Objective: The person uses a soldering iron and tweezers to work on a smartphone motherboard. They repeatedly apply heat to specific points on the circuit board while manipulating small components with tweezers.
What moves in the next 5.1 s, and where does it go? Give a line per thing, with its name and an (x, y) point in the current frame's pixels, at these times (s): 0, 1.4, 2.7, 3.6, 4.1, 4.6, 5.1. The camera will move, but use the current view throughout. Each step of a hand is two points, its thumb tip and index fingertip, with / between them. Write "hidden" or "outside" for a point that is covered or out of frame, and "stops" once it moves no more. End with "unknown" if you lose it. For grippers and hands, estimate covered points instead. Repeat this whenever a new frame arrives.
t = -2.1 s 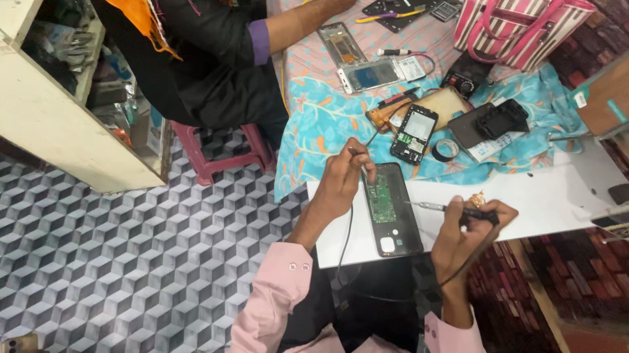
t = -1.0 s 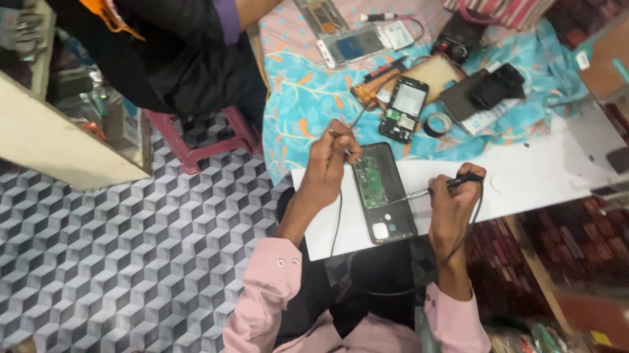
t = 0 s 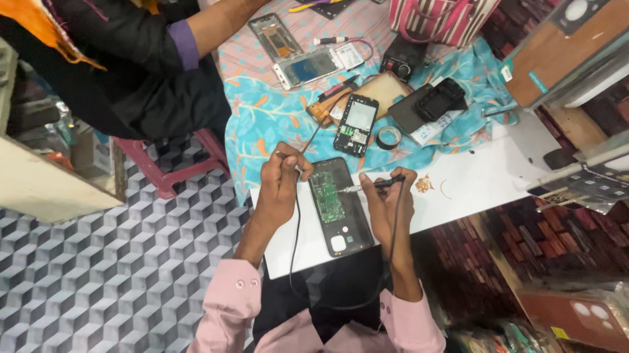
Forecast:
right hand: (362, 175)/(393, 172) (371, 183)/(401, 183) (357, 175)/(377, 171) (365, 175)/(383, 163) (363, 173)/(377, 171) (356, 177)/(378, 179) (355, 179)/(382, 174)

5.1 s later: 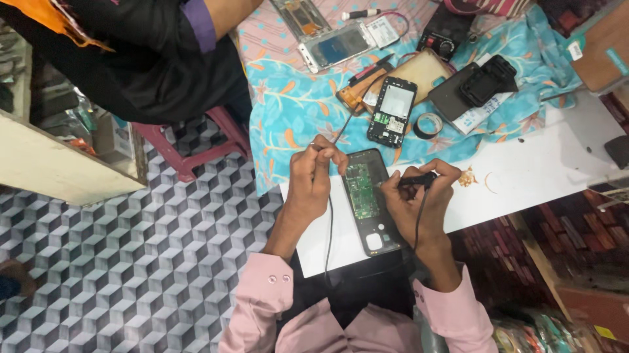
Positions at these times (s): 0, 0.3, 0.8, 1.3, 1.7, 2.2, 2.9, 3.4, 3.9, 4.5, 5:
left hand: (329, 148)/(332, 160) (328, 147)/(334, 161) (329, 147)/(335, 159) (329, 145)/(311, 118) (334, 151)/(328, 135) (335, 152)/(330, 141) (328, 145)/(324, 134) (330, 148)/(323, 139) stops
right hand: (391, 171)/(423, 167) (393, 173)/(422, 168) (392, 172)/(419, 168) (394, 170)/(421, 164) (391, 168)/(421, 162) (396, 173)/(422, 171) (396, 175)/(419, 172) (393, 167)/(421, 168) (394, 169)/(418, 166) (405, 163)/(432, 157) (398, 165)/(424, 160)

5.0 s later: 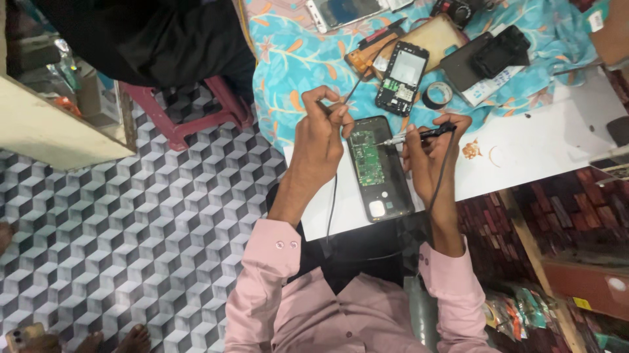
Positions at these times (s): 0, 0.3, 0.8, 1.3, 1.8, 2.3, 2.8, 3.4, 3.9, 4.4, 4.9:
right hand: (410, 127)/(436, 122) (411, 127)/(434, 122) (404, 128)/(428, 126) (402, 130)/(429, 130) stops

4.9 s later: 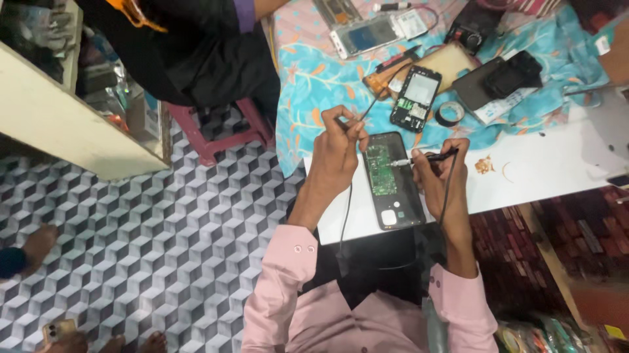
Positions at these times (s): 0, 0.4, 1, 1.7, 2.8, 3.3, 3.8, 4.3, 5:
black corded soldering iron: (424, 159) (422, 163) (421, 164) (477, 160) (422, 165) stops
right hand: (416, 152)/(442, 153) (412, 156)/(439, 156) (412, 155)/(439, 159) (483, 148)/(492, 157) (413, 156)/(440, 156) (414, 156)/(441, 157) (417, 157)/(443, 156) (414, 159)/(440, 158) (418, 155)/(442, 157)

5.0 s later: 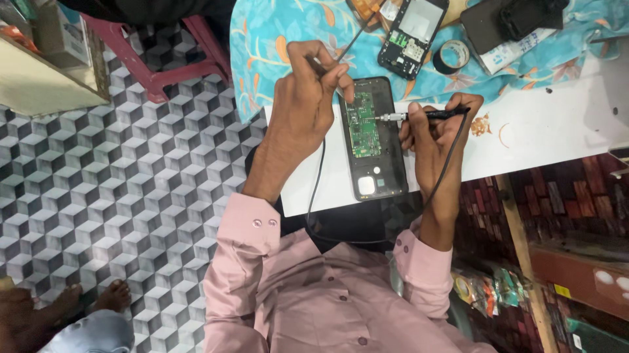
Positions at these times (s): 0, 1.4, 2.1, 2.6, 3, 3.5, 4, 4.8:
black corded soldering iron: (419, 116) (420, 117) (420, 120) (419, 119) (421, 111) (424, 104) (422, 104) (417, 87)
right hand: (414, 103)/(444, 106) (417, 105)/(446, 105) (421, 105)/(444, 107) (422, 104)/(445, 105) (421, 99)/(448, 103) (421, 94)/(449, 95) (417, 93)/(449, 94) (392, 81)/(436, 61)

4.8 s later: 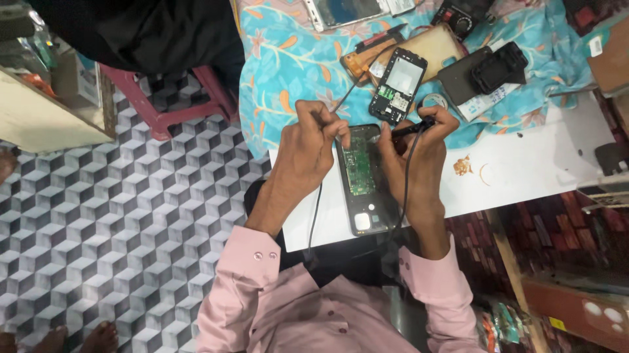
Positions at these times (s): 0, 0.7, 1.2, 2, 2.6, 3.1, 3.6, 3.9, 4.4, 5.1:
black corded soldering iron: (405, 130) (408, 123) (410, 120) (405, 125) (396, 151) (409, 129) (404, 127) (404, 131) stops
right hand: (383, 125)/(420, 110) (391, 119)/(414, 103) (393, 119)/(418, 102) (384, 125)/(382, 127) (381, 144)/(408, 136) (394, 122)/(430, 105) (385, 121)/(419, 109) (385, 126)/(416, 116) (385, 128)/(420, 116) (387, 132)/(420, 121)

